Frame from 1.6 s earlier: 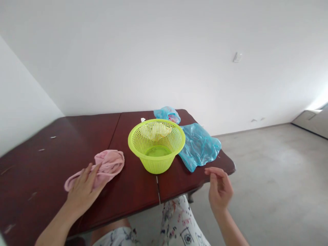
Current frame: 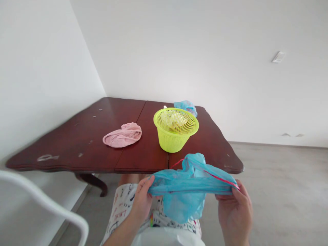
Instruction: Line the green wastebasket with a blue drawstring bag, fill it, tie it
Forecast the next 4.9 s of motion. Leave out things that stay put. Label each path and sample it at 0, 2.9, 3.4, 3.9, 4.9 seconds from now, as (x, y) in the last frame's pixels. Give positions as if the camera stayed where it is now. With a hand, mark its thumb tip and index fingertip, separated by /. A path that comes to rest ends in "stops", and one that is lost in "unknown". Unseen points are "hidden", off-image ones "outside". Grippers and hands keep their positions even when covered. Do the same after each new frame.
blue bag with red drawstring: (189, 188) (176, 121) (167, 121) (177, 126) (174, 124)
left hand: (154, 177)/(155, 182) (207, 193)/(210, 154) (165, 135)/(175, 121) (153, 125)/(157, 121) (152, 116)/(155, 116)

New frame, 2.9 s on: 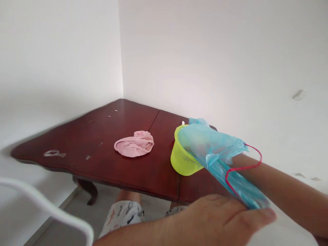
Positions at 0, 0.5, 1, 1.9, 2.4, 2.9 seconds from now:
blue bag with red drawstring: (215, 152) (206, 150) (202, 151) (194, 145) (192, 147) (194, 149)
left hand: outside/(268, 211) (199, 164)/(214, 151) (180, 146)/(184, 141) (173, 132)/(174, 131) (176, 136)/(172, 132) (171, 142)/(170, 141)

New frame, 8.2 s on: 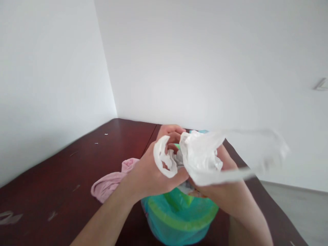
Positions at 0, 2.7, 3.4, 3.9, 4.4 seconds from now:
crumpled white and orange plastic trash: (195, 157) (192, 167) (185, 167) (181, 174) (181, 174)
right hand: (184, 178)/(186, 151) (184, 177)/(180, 154) (194, 187)/(183, 151) (200, 157)/(194, 168) (185, 169)/(184, 173)

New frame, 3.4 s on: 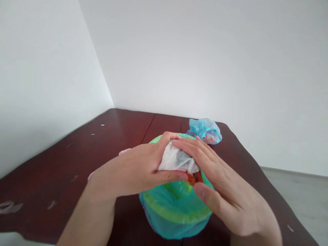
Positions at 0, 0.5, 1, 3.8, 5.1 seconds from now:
green mesh wastebasket: (178, 193) (178, 193) (178, 193) (172, 166) (175, 169)
blue bag with red drawstring: (177, 202) (177, 202) (177, 202) (172, 168) (175, 164)
crumpled white and orange plastic trash: (179, 161) (175, 168) stops
left hand: (186, 178)/(185, 145) (168, 232)/(185, 172) unknown
right hand: (188, 186)/(175, 144) (198, 149)/(191, 161) (181, 161)/(180, 165) unknown

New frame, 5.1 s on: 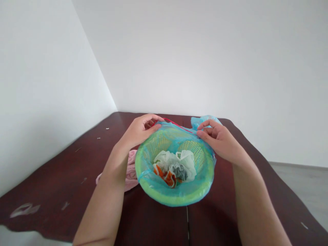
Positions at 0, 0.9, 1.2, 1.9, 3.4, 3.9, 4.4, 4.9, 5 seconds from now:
green mesh wastebasket: (175, 166) (175, 166) (175, 166) (166, 157) (163, 161) stops
blue bag with red drawstring: (176, 164) (179, 169) (167, 158) (164, 151) (166, 150) (171, 146) (167, 146) (167, 144) (169, 144)
left hand: (164, 126)/(164, 122) (161, 133)/(157, 135) (156, 135)/(150, 140) (147, 111)/(147, 109) (161, 118)/(160, 112) (132, 98)/(141, 94) (109, 97)/(145, 93) (95, 88)/(139, 91) (101, 90)/(136, 91)
right hand: (195, 132)/(198, 133) (200, 143)/(203, 145) (195, 130)/(197, 123) (187, 136)/(183, 140) (202, 138)/(208, 151) (233, 122)/(231, 141) (211, 145)/(235, 95) (243, 116)/(227, 113) (243, 116)/(227, 114)

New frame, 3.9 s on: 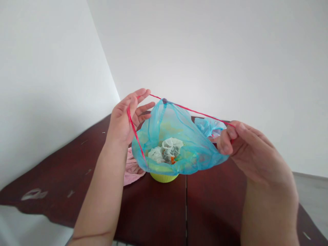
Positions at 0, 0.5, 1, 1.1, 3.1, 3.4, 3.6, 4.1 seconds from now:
blue bag with red drawstring: (173, 141) (169, 140) (169, 140) (171, 140) (159, 143) (160, 142) (160, 139) (177, 162)
left hand: (139, 94)/(147, 91) (118, 91)/(151, 90) (105, 83)/(145, 88) (111, 85)/(142, 87) unknown
right hand: (236, 122)/(233, 141) (212, 142)/(239, 94) (246, 117)/(230, 113) (247, 116)/(230, 114) (196, 173)/(190, 151) (184, 195)/(170, 180) (176, 192)/(179, 199) (201, 161)/(208, 142)

